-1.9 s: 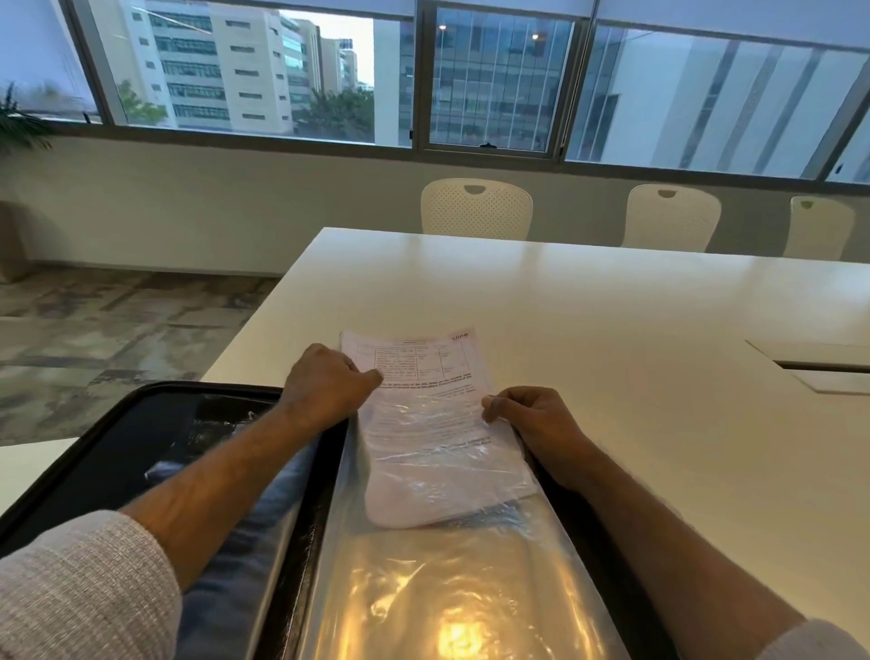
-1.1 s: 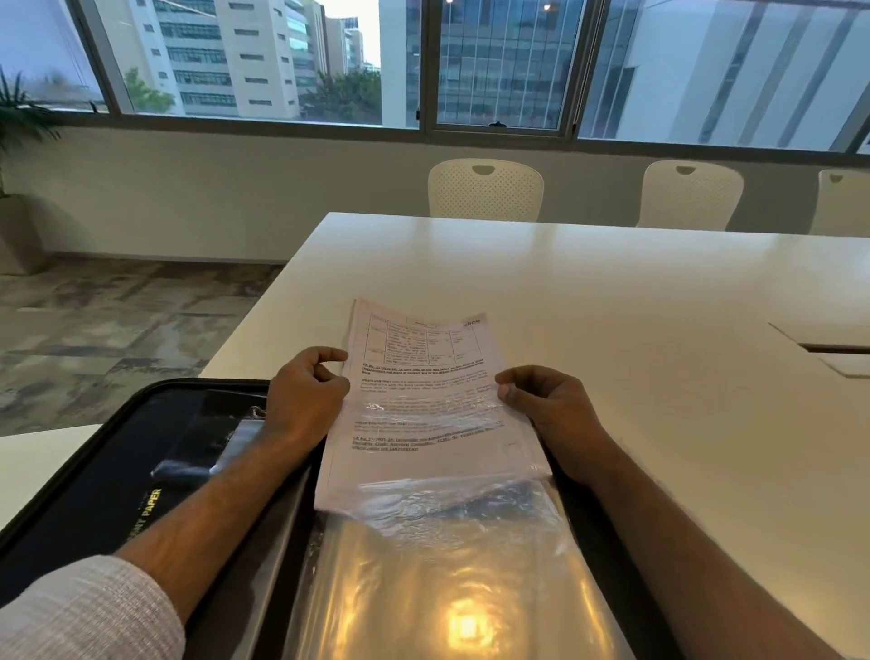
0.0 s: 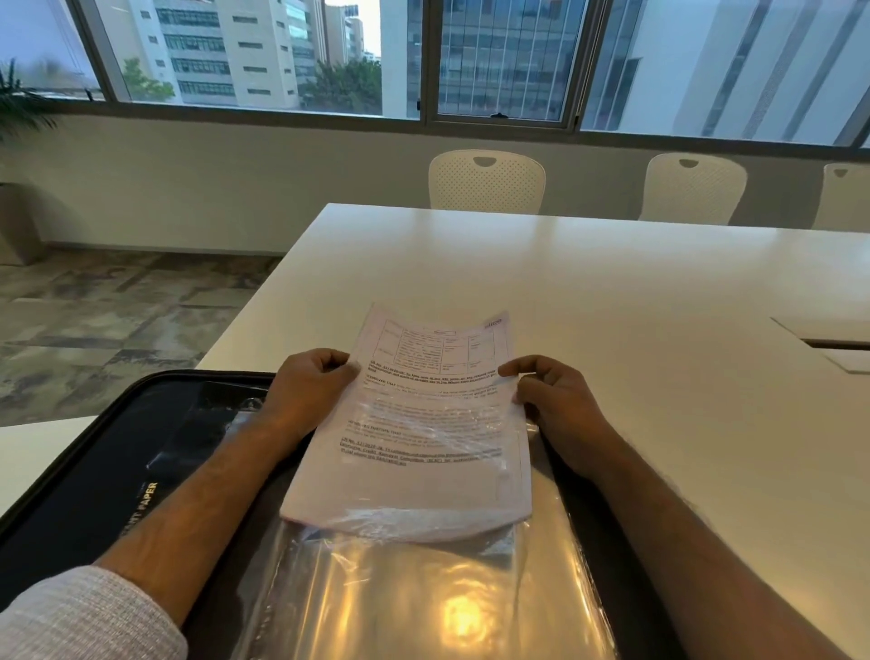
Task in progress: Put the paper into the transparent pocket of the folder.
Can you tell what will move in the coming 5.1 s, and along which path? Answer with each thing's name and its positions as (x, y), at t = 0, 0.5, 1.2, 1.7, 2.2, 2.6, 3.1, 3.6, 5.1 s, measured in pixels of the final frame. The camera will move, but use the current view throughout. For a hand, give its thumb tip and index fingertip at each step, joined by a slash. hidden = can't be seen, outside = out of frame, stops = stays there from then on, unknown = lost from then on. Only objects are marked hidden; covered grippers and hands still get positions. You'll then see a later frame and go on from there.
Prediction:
printed paper sheet: (424, 422) (415, 441) (398, 467) (382, 486) (391, 478) (417, 465) (423, 462) (432, 461) (414, 508)
left hand: (357, 361)/(362, 367) (357, 358)/(366, 374) (346, 367)/(347, 390) (357, 359)/(361, 356) (375, 359)/(347, 330) (385, 373)/(353, 327) (359, 373)/(341, 334) (353, 371)/(353, 333) (360, 363)/(352, 332)
right hand: (516, 394)/(501, 378) (515, 394)/(503, 371) (504, 380)/(511, 353) (504, 400)/(490, 369) (496, 399)/(489, 386) (502, 412)/(510, 359) (486, 424)/(498, 358) (504, 381)/(521, 357) (515, 396)/(518, 411)

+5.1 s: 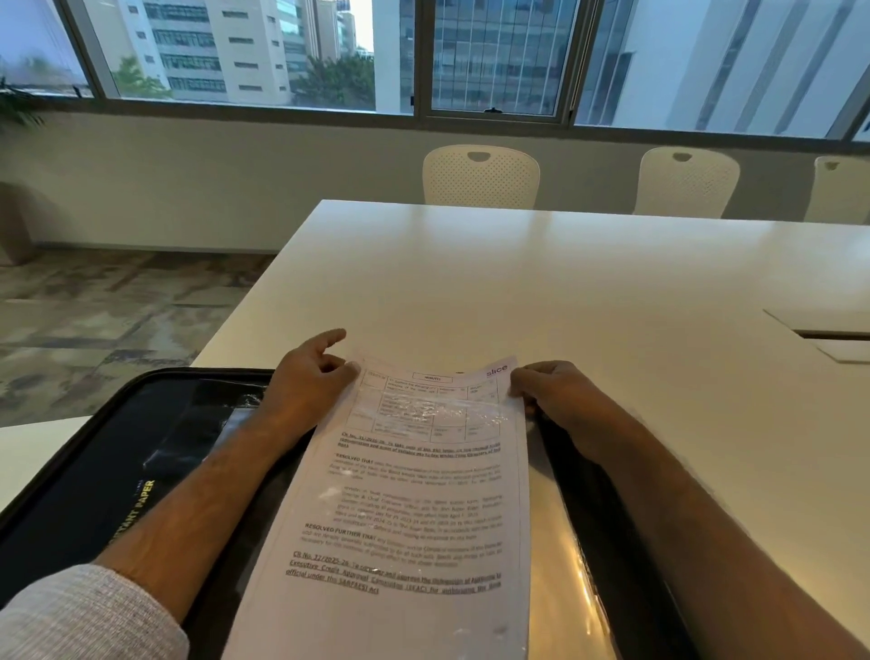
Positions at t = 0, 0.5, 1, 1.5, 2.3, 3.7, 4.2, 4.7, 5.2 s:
printed paper sheet: (412, 501) (411, 519) (416, 537) (422, 538) (448, 543) outside outside outside outside
left hand: (356, 359)/(348, 328) (361, 364)/(370, 353) (368, 366)/(365, 393) (381, 366)/(371, 395) (384, 387)/(366, 381) (442, 595)/(400, 473) (457, 659)/(392, 510) outside/(377, 541) outside/(360, 570)
right hand: (511, 389)/(514, 404) (508, 390)/(504, 403) (485, 382)/(498, 412) (491, 396)/(490, 401) (504, 396)/(516, 391) (501, 636)/(522, 500) outside/(524, 553) outside/(554, 547) outside/(546, 544)

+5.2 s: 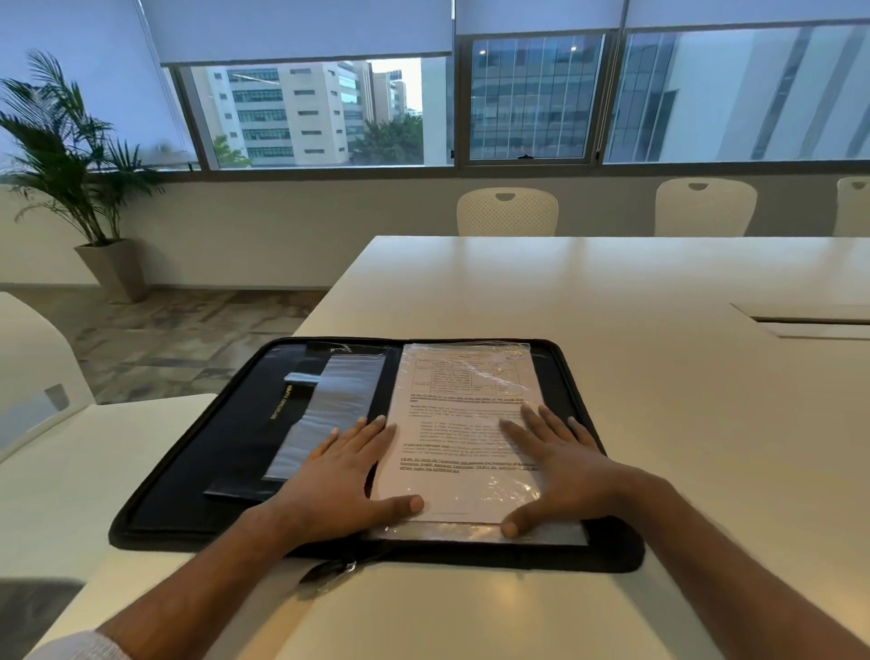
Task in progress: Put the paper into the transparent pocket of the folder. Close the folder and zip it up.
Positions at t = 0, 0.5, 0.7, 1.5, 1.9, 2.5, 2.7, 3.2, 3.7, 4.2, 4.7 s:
printed paper sheet: (462, 425) (426, 428) (410, 430) (401, 432) (403, 441) (431, 532) (431, 532) hidden hidden hidden hidden
black zippered portfolio folder: (377, 429) (377, 429) (377, 429) (377, 444) (363, 437) (472, 384) (508, 399) (499, 424) (494, 424) (494, 429) (496, 431)
left hand: (418, 502)/(394, 417) (329, 485)/(318, 416) (283, 440)/(249, 407) (166, 388)/(159, 383) (223, 406)/(255, 385) (461, 477)/(421, 387) (504, 507)/(447, 398) (513, 556)/(466, 424) (409, 541)/(408, 449) (349, 569)/(370, 540) (348, 550)/(358, 555)
right hand: (501, 525)/(503, 412) (484, 489)/(498, 415) (460, 456)/(485, 402) (452, 455)/(481, 403) (450, 454)/(480, 404) (540, 360)/(505, 362) (603, 352)/(547, 364) (581, 470)/(594, 452) (577, 482)/(602, 451) (473, 485)/(479, 489) (364, 551)/(397, 582)

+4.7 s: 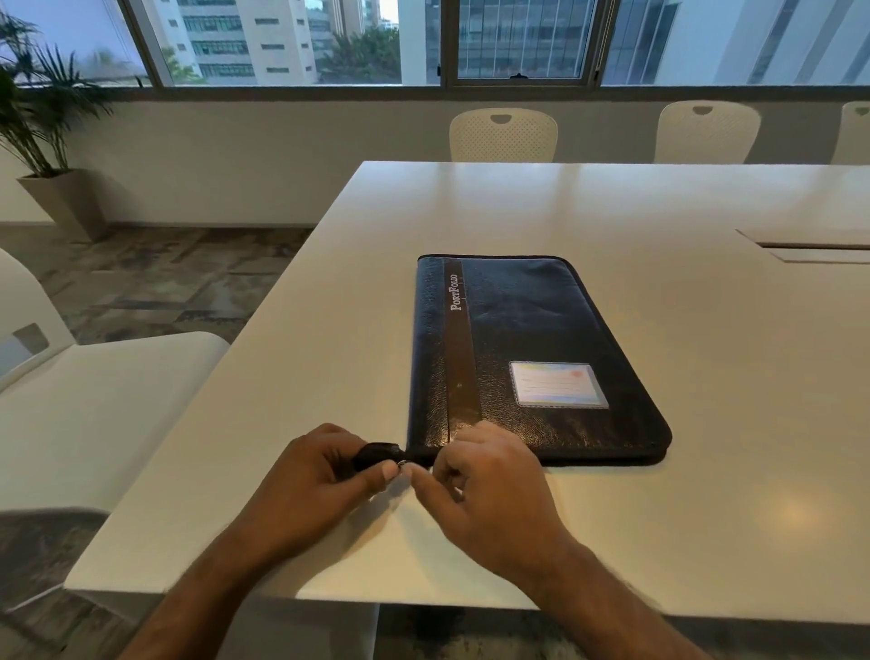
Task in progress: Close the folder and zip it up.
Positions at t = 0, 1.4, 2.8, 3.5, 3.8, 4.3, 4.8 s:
black zippered portfolio folder: (519, 351) (515, 352) (513, 352) (508, 352) (508, 352) (499, 352) (498, 353)
left hand: (394, 461)/(393, 468) (381, 444)/(370, 477) (575, 466)/(574, 395) (610, 457)/(606, 388) (610, 456)/(606, 385) (612, 448)/(595, 374) (648, 384)/(635, 367)
right hand: (406, 462)/(436, 490) (471, 455)/(485, 481) (645, 454)/(654, 479) (661, 420)/(667, 435) (647, 392)/(653, 409) (650, 400)/(659, 420) (645, 403)/(649, 418)

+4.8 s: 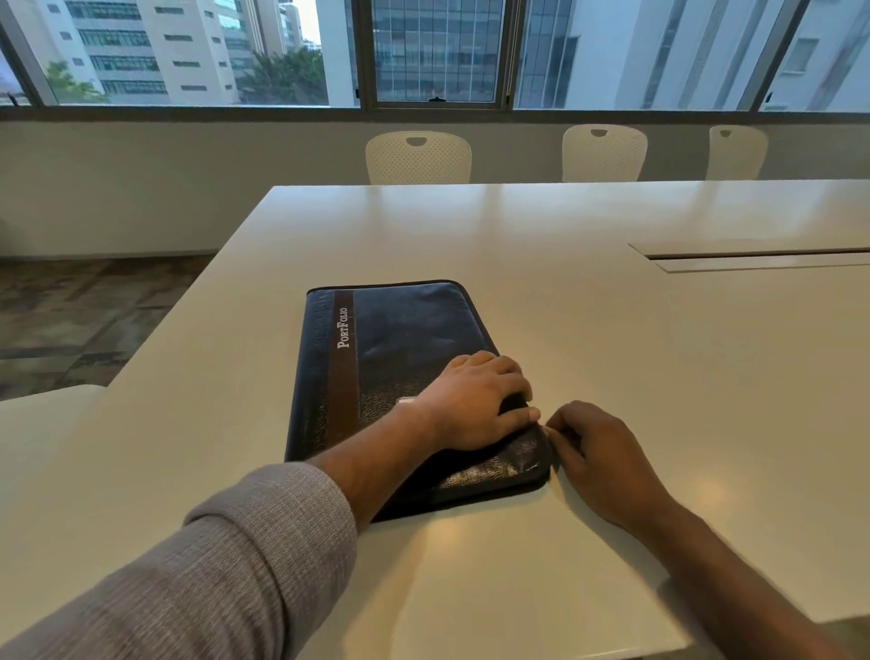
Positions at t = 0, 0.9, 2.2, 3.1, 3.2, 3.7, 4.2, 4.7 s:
black zippered portfolio folder: (405, 388) (406, 388) (402, 389) (415, 404) (415, 400) (415, 397) (412, 392) (412, 388)
left hand: (544, 412)/(535, 393) (534, 400)/(528, 393) (534, 406)/(531, 394) (470, 331)/(454, 307) (426, 311)/(401, 295) (405, 310)/(378, 283) stops
right hand: (544, 431)/(548, 446) (539, 406)/(549, 422) (498, 334)/(504, 340) (495, 322)/(495, 329) (496, 322)/(496, 328) (485, 302)/(490, 311) (465, 282)/(463, 288) (470, 283)/(465, 288)

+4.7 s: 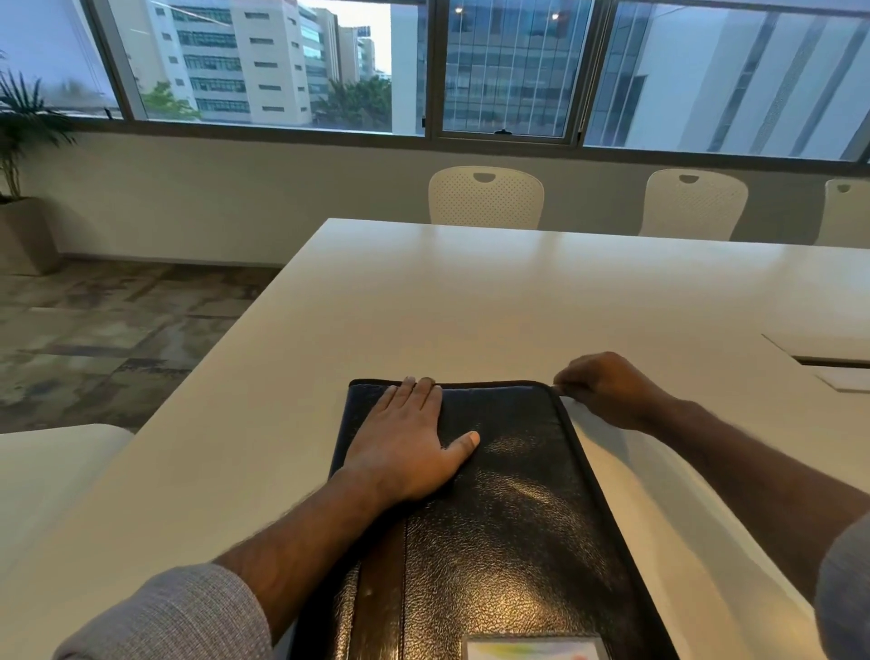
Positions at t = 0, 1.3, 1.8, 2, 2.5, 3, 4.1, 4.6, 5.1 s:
left hand: (476, 431)/(440, 375) (492, 405)/(458, 375) (487, 408)/(472, 371) (485, 409)/(466, 367) (487, 408)/(457, 375) (413, 385)/(376, 387) (431, 372)/(412, 362) (366, 369)/(352, 359) (360, 367)/(340, 372)
right hand: (561, 386)/(552, 390) (501, 363)/(492, 360) (459, 362)/(449, 367) (463, 364)/(455, 360) (482, 379)/(487, 385) (481, 378)/(490, 388) stops

